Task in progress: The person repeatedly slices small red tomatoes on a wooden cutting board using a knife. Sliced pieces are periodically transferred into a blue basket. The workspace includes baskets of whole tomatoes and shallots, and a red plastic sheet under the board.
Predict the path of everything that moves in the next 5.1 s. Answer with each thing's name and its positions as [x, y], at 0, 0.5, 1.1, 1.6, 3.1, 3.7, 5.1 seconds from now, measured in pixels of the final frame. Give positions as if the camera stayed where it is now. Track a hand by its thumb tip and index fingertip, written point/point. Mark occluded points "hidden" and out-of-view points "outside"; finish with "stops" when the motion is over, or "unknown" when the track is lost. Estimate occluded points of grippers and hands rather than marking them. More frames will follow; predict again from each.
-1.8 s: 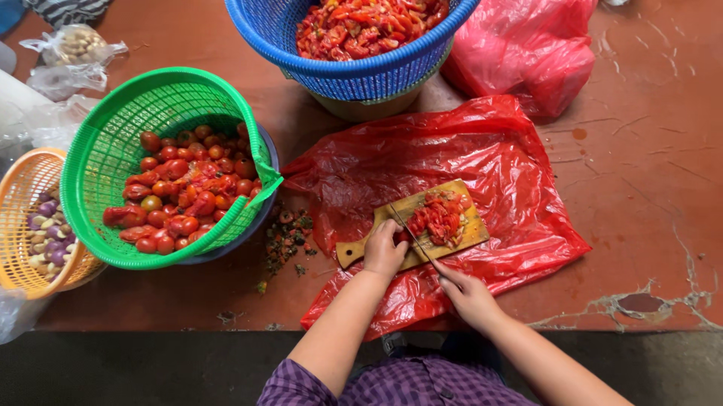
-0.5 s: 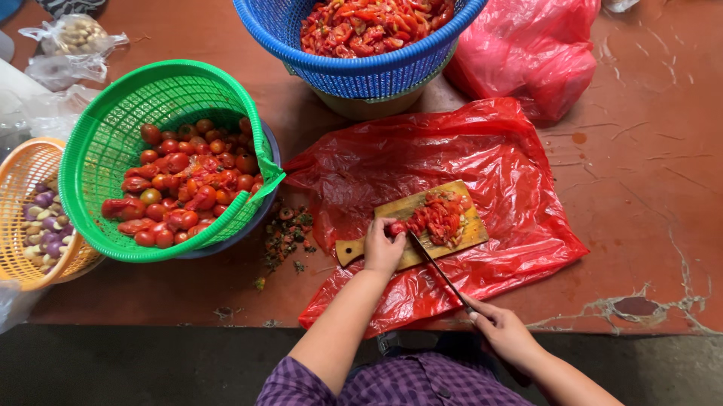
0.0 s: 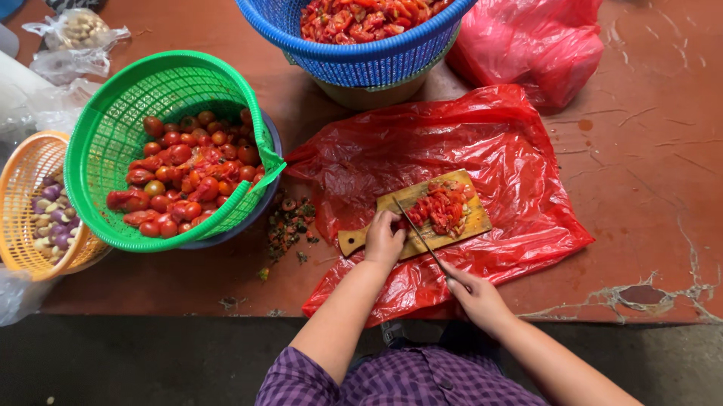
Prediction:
long kitchen knife with dark handle: [432, 253] [452, 277] [428, 252] [451, 280] [432, 253] [453, 278] [440, 265]
right hand: [448, 284]/[439, 260] [473, 307]/[461, 286] [443, 282]/[435, 259] [471, 307]/[460, 286] [448, 279]/[438, 259] [475, 307]/[463, 285] [461, 293]/[449, 271]

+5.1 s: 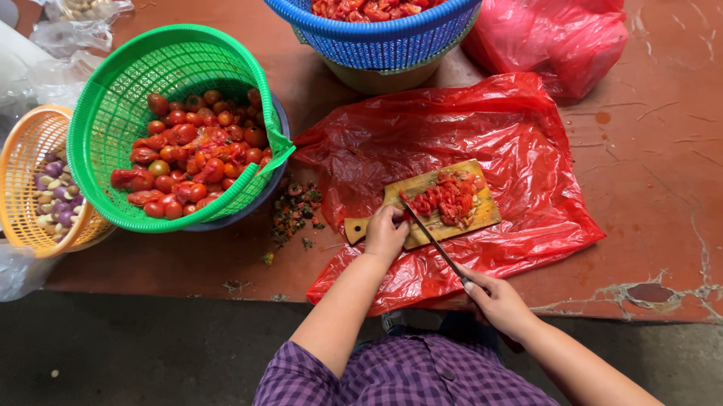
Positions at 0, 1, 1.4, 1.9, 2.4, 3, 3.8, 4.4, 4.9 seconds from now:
long kitchen knife with dark handle: [445, 257] [444, 256] [458, 273] [447, 261] [460, 271] [488, 260] [496, 241] [494, 234] [481, 249]
left hand: [405, 223]/[399, 216] [406, 221]/[400, 216] [403, 219]/[399, 215] [401, 220]/[396, 214] [398, 218]/[393, 200] [430, 227]/[423, 196] [429, 227]/[424, 199] [390, 197]/[388, 184] [235, 142]/[236, 132]
right hand: [466, 286]/[454, 264] [465, 284]/[453, 263] [476, 295]/[463, 276] [468, 288]/[455, 266] [483, 292]/[472, 275] [507, 291]/[499, 270] [501, 264]/[498, 243] [508, 264]/[505, 243] [487, 269]/[480, 242]

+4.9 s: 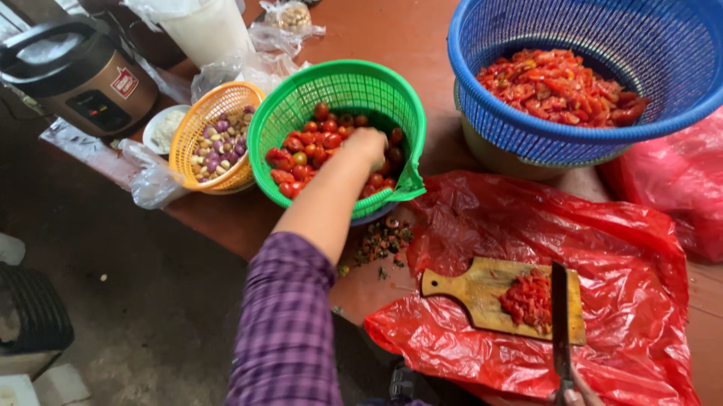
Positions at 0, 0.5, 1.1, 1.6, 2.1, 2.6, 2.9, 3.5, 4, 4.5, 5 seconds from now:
long kitchen knife with dark handle: [561, 355] [509, 356] [513, 349] [523, 349] [530, 342] [529, 352] [529, 349] [524, 351] [516, 321] [532, 365] [545, 363]
small round red tomato: hidden hidden hidden [397, 122] [495, 287] [498, 289] [494, 284] [492, 285] [492, 289] [488, 285] [509, 289]
left hand: [378, 156]/[382, 148] [390, 165]/[394, 150] [384, 172]/[390, 146] [382, 123]/[397, 104] [504, 301]/[499, 273] [500, 299]/[511, 276] [499, 294]/[498, 269] [498, 295]/[495, 275] [500, 299]/[494, 283] [490, 297]/[489, 280] [508, 303]/[516, 277]
right hand: [561, 379]/[561, 348] [522, 395]/[518, 368] [522, 383]/[520, 362] [533, 380]/[531, 362] [539, 382]/[538, 356] [539, 392]/[535, 366] [538, 392]/[534, 367] [533, 396]/[532, 369] [526, 360]/[523, 336] [544, 402]/[537, 375] [556, 403]/[550, 378]

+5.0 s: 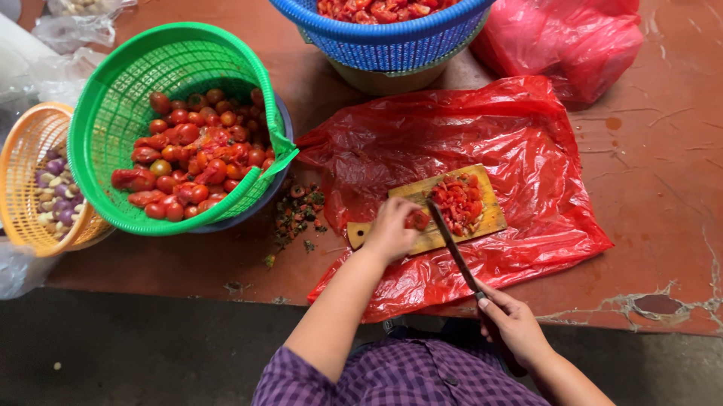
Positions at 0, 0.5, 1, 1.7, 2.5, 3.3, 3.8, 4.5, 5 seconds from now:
long kitchen knife with dark handle: [465, 272] [466, 269] [454, 271] [448, 270] [436, 247] [436, 243] [457, 270] [447, 265] [450, 264]
round tomato stem-end slice: [419, 219] hidden hidden [322, 209] stops
left hand: [417, 235]/[417, 208] [434, 222]/[426, 213] [341, 205]/[332, 198] [414, 227]/[404, 210] stops
right hand: [482, 302]/[474, 282] [484, 306]/[477, 285] [473, 306]/[465, 285] [464, 305]/[459, 284] [452, 275]/[442, 254] [451, 274]/[445, 252] [474, 306]/[468, 285] [461, 285]/[454, 262] [465, 296]/[459, 272]

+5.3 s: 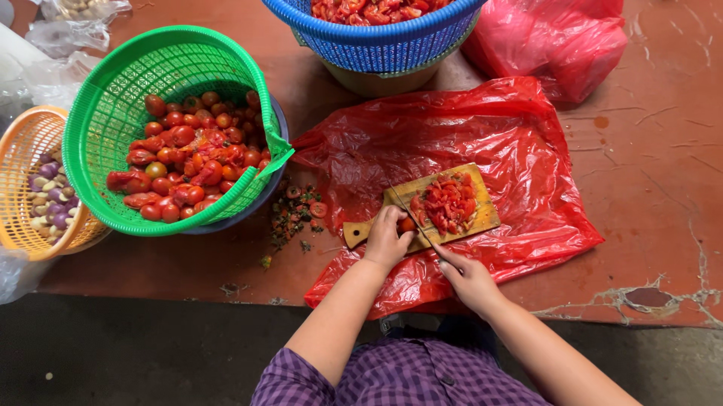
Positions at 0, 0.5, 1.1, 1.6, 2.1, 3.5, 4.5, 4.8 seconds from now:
long kitchen knife with dark handle: [427, 237] [453, 267] [431, 247] [443, 261] [442, 263] [442, 257] [446, 259] [430, 239]
right hand: [443, 268]/[437, 247] [468, 295]/[460, 273] [445, 276]/[440, 252] [460, 293]/[453, 271] [457, 299]/[451, 275] [460, 288]/[451, 265] [464, 287]/[454, 265] [449, 265]/[439, 247]

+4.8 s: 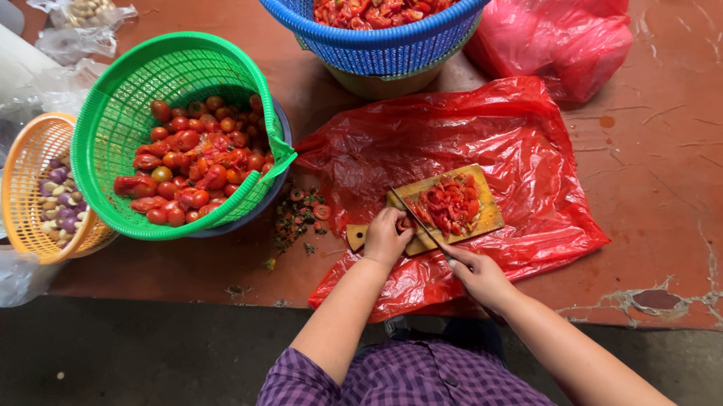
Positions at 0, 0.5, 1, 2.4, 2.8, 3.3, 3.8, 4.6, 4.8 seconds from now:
long kitchen knife with dark handle: [433, 239] [467, 267] [432, 239] [460, 267] [447, 258] [462, 271] [446, 256] [454, 264] [443, 253]
right hand: [452, 266]/[442, 248] [489, 300]/[478, 279] [454, 268]/[444, 250] [484, 303]/[472, 281] [467, 285]/[455, 264] [486, 304]/[474, 284] [464, 287]/[454, 265] [476, 296]/[464, 274] [457, 274]/[446, 253]

